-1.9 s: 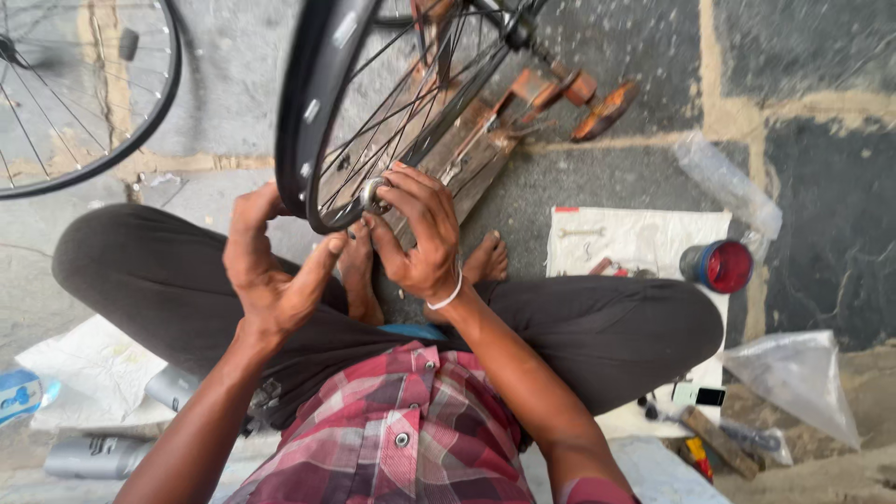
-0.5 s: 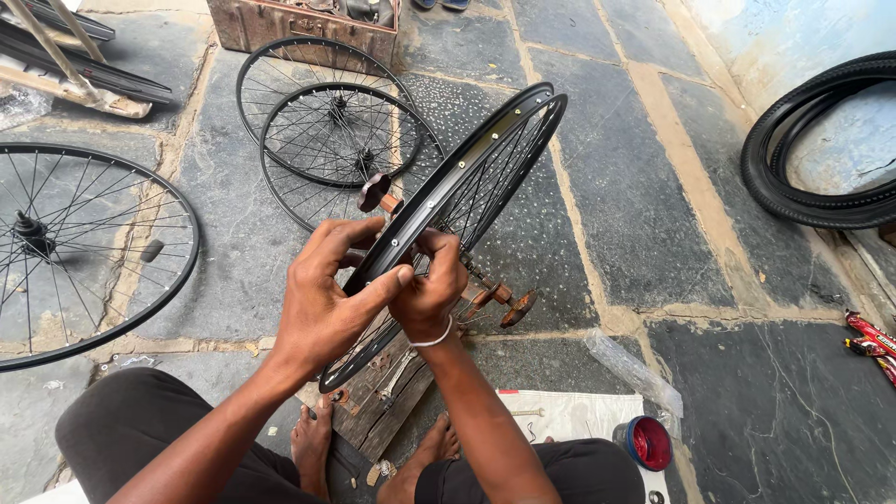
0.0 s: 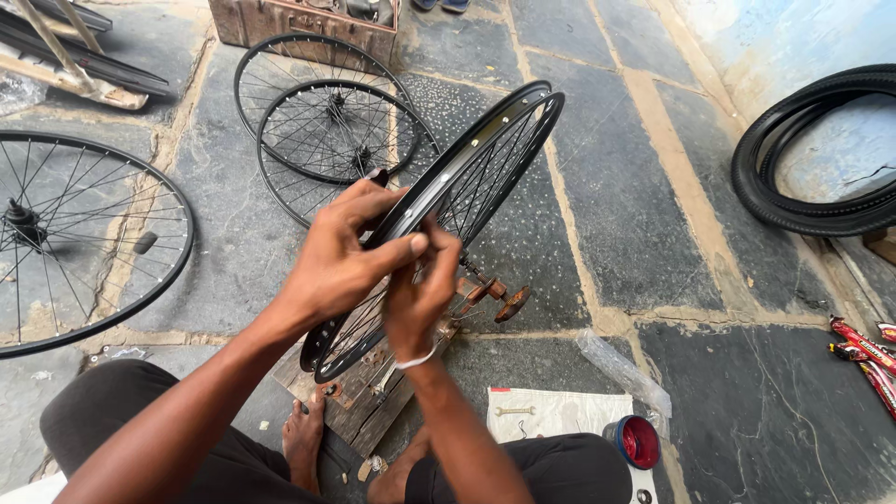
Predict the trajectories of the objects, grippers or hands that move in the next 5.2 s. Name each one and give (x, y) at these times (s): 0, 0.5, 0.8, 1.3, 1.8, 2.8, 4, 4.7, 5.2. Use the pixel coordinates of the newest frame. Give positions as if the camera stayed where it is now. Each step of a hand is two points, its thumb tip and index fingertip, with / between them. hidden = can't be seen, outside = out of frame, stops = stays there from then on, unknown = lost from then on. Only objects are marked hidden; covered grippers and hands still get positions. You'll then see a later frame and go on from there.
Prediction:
black spoked bicycle wheel: (434, 224) (391, 273) (377, 289) (375, 282) (370, 284) (365, 285) stops
round metal spoke wrench: hidden (488, 266) (441, 338) (420, 363) (411, 361) (389, 335) stops
right hand: (414, 240)/(420, 224) (489, 274)/(490, 273) (441, 343)/(439, 343) (417, 364)/(416, 367) (407, 363)/(409, 366) (384, 343)/(388, 335) stops

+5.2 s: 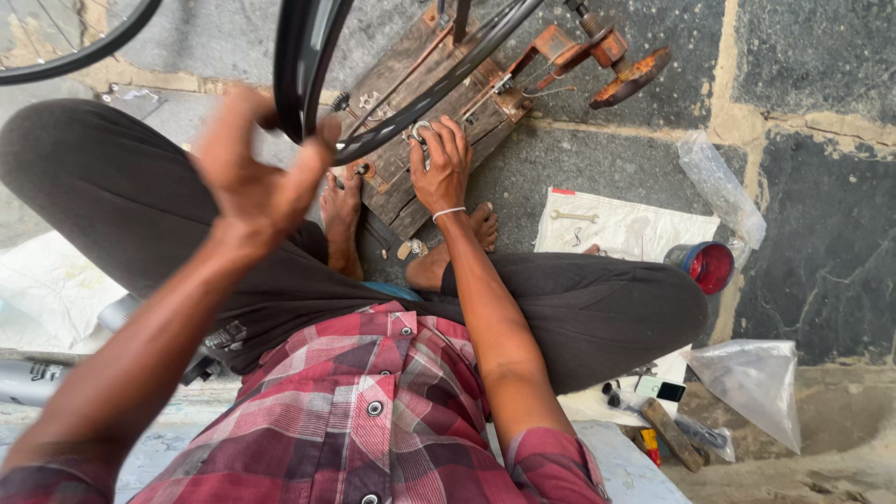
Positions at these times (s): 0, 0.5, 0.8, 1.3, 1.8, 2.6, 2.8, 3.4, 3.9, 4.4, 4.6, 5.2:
black spoked bicycle wheel: (385, 49) (402, 58) (387, 56) (392, 54) (415, 1) outside outside outside outside (397, 60) (389, 84) (359, 87)
round metal spoke wrench: (421, 132) (421, 133) (420, 134) (419, 134) (365, 109) hidden hidden hidden (496, 94) (423, 140) (423, 136) (422, 133)
left hand: (325, 119)/(299, 108) (320, 3)/(347, 11) (341, 139)/(324, 128) (356, 157)/(338, 141) (338, 160)/(295, 67) outside outside outside (227, 13)/(268, 30) (257, 93)/(281, 110) (277, 109)/(305, 132) (316, 129)/(333, 136)
right hand: (415, 143)/(421, 131) (416, 144)/(422, 133) (414, 144)/(419, 132) (414, 145)/(420, 135) (370, 136)/(373, 98) outside outside outside (490, 104)/(494, 103) (416, 153)/(425, 140) (417, 146)/(424, 135) (415, 144)/(422, 133)

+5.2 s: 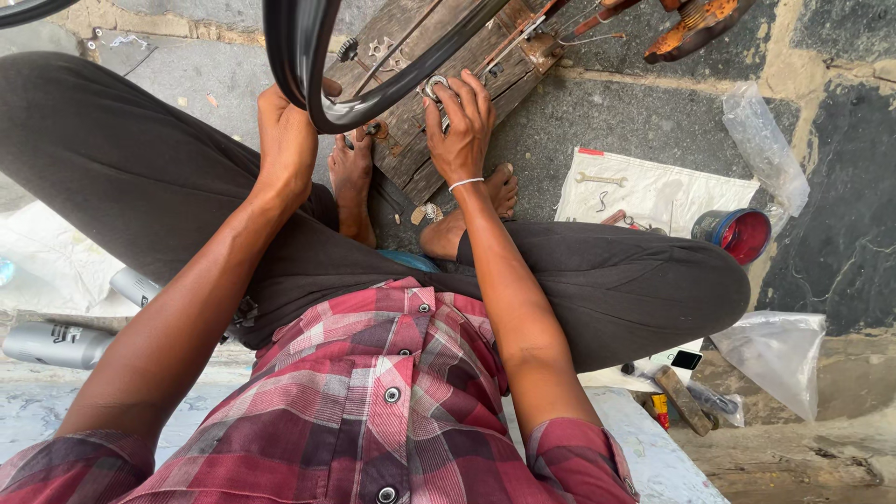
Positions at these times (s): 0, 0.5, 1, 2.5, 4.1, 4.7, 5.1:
black spoked bicycle wheel: (364, 35) (366, 29) (366, 28) (367, 21) (403, 35) (378, 32) outside
round metal spoke wrench: (437, 88) (438, 89) (438, 87) (438, 90) (434, 93) (438, 96) (419, 80)
left hand: (318, 86)/(338, 94) (319, 91)/(335, 97) (317, 91)/(336, 97) (358, 132)/(356, 115) (337, 9)/outside (371, 124)/(356, 101) (349, 110)/(312, 9)
right hand: (429, 101)/(436, 88) (430, 102)/(436, 87) (429, 102)/(435, 87) (429, 103)/(435, 89) (427, 106)/(434, 92) (428, 109)/(435, 96) (415, 103)/(433, 68)

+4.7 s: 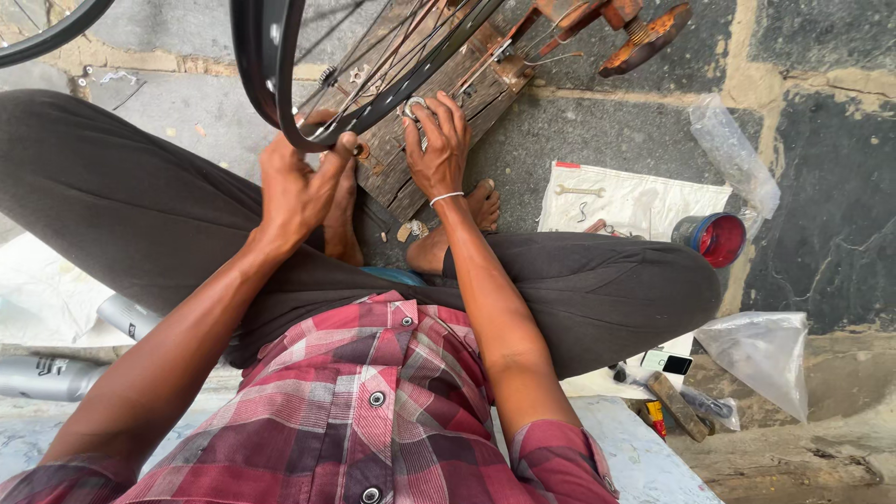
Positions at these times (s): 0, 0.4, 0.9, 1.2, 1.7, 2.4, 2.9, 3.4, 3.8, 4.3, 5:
black spoked bicycle wheel: (350, 49) outside outside outside outside outside (339, 21) (354, 68) (340, 77) (330, 78) (332, 73)
round metal spoke wrench: (416, 108) (386, 95) hidden hidden hidden hidden (487, 86) (399, 135) (405, 128) stops
left hand: (346, 137)/(331, 116) (316, 126)/(274, 32) (326, 37)/outside (353, 20)/outside (359, 15)/outside outside (157, 58)/(230, 63) (272, 146)/(284, 151) (309, 142)/(307, 154) (304, 139)/(304, 159) (323, 163)/(312, 148)
right hand: (407, 121)/(413, 108) (383, 117)/(399, 84) outside outside outside outside (491, 99)/(501, 95) (395, 148)/(403, 136) (399, 142)/(405, 128) stops

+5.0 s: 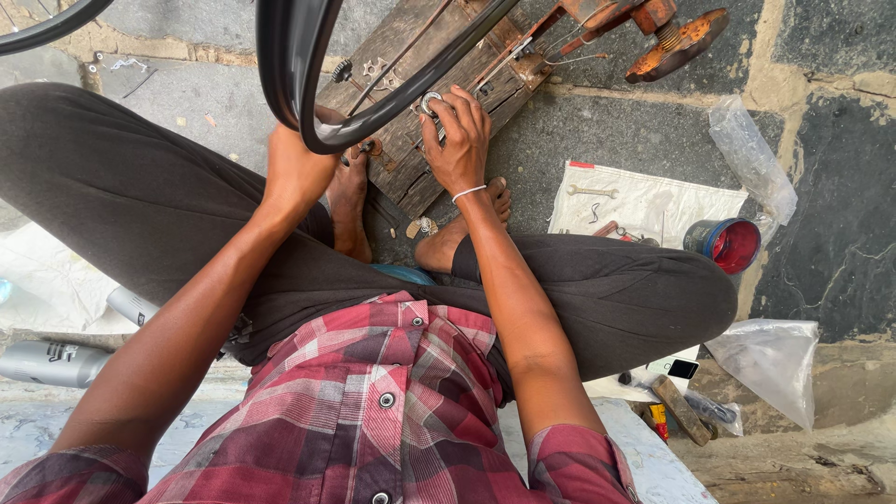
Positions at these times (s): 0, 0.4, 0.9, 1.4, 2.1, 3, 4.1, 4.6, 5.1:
black spoked bicycle wheel: (364, 42) (372, 42) (375, 40) (382, 35) (386, 38) outside outside outside (476, 0)
round metal spoke wrench: (431, 104) (432, 104) (431, 104) (432, 104) (432, 108) hidden hidden (607, 68) (461, 197)
left hand: (351, 135)/(340, 120) (370, 142)/(355, 113) (354, 135)/(340, 120) (339, 84)/(302, 76) (366, 134)/(351, 115) (386, 67)/outside outside (246, 30)/(297, 13) outside
right hand: (425, 118)/(430, 104) (425, 118)/(431, 104) (425, 118)/(431, 105) (427, 118)/(433, 105) (428, 121)/(433, 108) (391, 16)/outside outside (619, 91)/(610, 90) (467, 199)/(464, 200)

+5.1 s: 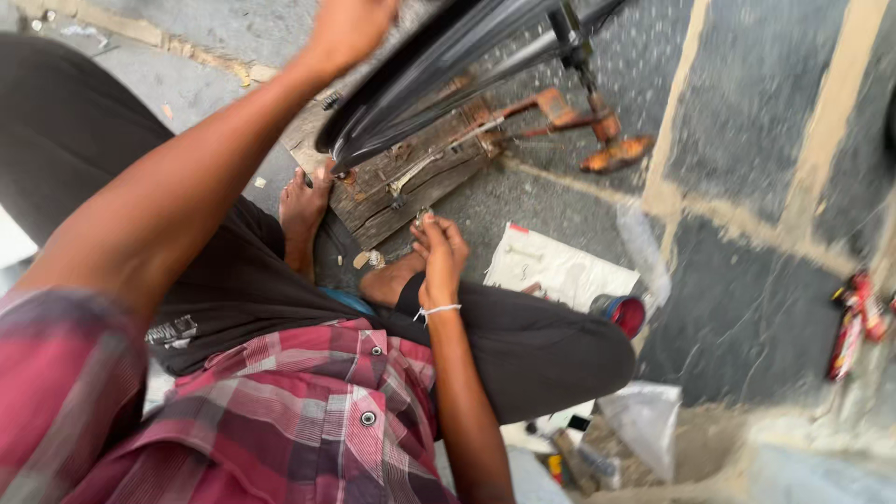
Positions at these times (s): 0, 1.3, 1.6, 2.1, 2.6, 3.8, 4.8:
black spoked bicycle wheel: (469, 56) (605, 32) (604, 31) (606, 29) (604, 30) (592, 40) (589, 54)
round metal spoke wrench: (424, 217) (422, 214) (422, 213) (424, 215) (423, 215) (356, 198) (349, 199)
left hand: (400, 1)/(383, 14) (407, 110)/(368, 117) (407, 109)/(369, 116) (408, 109)/(368, 119) (406, 108)/(366, 115) (400, 116)/(363, 121) (399, 119)/(360, 126)
right hand: (430, 219)/(426, 220) (427, 211)/(424, 216) (429, 211)/(426, 215) (430, 210)/(427, 216) (428, 213)/(427, 217) (337, 202)/(353, 202) (328, 171)/(340, 172)

